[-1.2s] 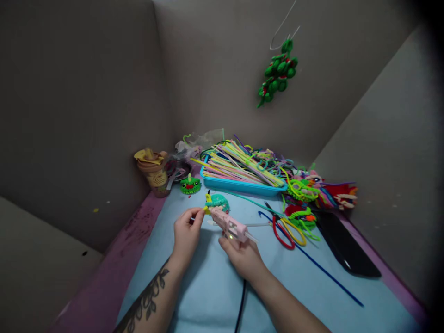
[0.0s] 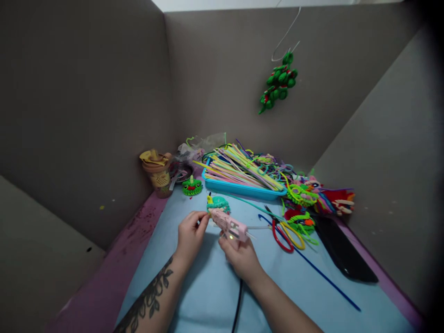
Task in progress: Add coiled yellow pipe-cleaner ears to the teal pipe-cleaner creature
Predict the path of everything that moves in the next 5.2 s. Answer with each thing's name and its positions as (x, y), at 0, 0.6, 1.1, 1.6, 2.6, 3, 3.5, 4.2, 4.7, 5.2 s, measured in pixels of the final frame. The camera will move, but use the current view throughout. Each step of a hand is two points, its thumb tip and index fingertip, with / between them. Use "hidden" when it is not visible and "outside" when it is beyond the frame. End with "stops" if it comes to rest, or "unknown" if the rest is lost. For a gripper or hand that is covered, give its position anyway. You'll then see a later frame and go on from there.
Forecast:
pink hot glue gun: (230, 228) (186, 232) (143, 237) stops
coiled yellow pipe-cleaner ear: (196, 208) (173, 203) (220, 212) (238, 217) (241, 217) (239, 218) (239, 219) (235, 218) (235, 219) (236, 222)
left hand: (208, 217)/(211, 219) (162, 206)/(166, 206) (213, 210)/(214, 213) (231, 216)/(231, 218) (233, 220)/(231, 219) (231, 221)/(231, 222) (232, 221)/(232, 223) (230, 220)/(230, 222) (233, 221)/(232, 223) (235, 225)/(233, 225)

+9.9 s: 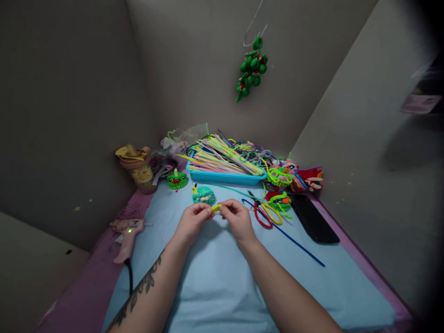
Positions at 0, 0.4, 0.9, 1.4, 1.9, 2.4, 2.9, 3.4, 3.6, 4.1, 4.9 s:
left hand: (213, 209)/(212, 211) (213, 209)/(212, 211) (213, 209)/(212, 211) (213, 209)/(212, 211) (213, 209)/(211, 211) (213, 210)/(212, 212) (213, 211)/(211, 214) (212, 209)/(211, 212) (213, 209)/(211, 211) (213, 210)/(207, 207) (213, 217)/(203, 211)

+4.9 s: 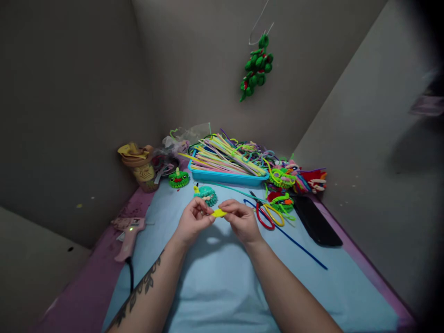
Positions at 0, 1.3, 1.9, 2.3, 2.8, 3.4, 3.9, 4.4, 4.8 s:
left hand: (215, 217)/(205, 211) (215, 215)/(205, 211) (213, 212)/(206, 209) (213, 212)/(206, 210) (213, 213)/(207, 210) (211, 207)/(207, 205) (211, 207)/(211, 205) (213, 212)/(216, 208) (213, 212)/(216, 209)
right hand: (223, 214)/(224, 211) (222, 214)/(223, 210) (220, 212)/(220, 213) (219, 212)/(219, 213) (218, 214)/(219, 214) (219, 208)/(219, 208) (221, 205)/(222, 206) stops

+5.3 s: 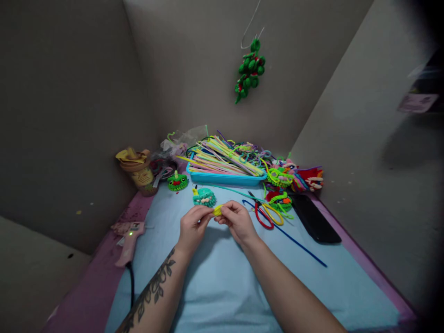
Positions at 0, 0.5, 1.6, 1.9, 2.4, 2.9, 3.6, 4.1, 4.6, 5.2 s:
left hand: (213, 215)/(215, 213) (212, 214)/(215, 213) (212, 213)/(214, 213) (212, 214)/(215, 213) (212, 214)/(215, 213) (212, 214)/(214, 213) (212, 213)/(215, 214) (211, 213)/(214, 213) (212, 212)/(214, 210) (214, 214)/(213, 222)

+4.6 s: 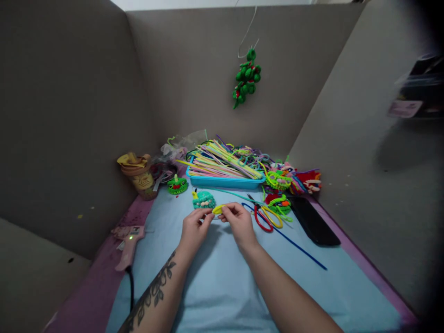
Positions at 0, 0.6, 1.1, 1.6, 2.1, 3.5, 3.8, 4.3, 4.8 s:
coiled yellow pipe-cleaner ear: (217, 210) (215, 212) (214, 215) (214, 214) (215, 212) (212, 190) (209, 194) stops
left hand: (212, 215)/(214, 213) (214, 216)/(213, 225) (217, 218)/(214, 228) (215, 218)/(214, 227) (218, 217)/(216, 225) (212, 213)/(212, 215) (205, 201)/(204, 200) (204, 204)/(205, 203) (203, 204)/(204, 203)
right hand: (222, 207)/(222, 208) (223, 206)/(220, 204) (220, 212)/(218, 217) (219, 212)/(216, 215) (219, 211)/(219, 215) (214, 188)/(213, 189) (211, 192)/(210, 193) (212, 195)/(211, 197) (210, 196)/(210, 198)

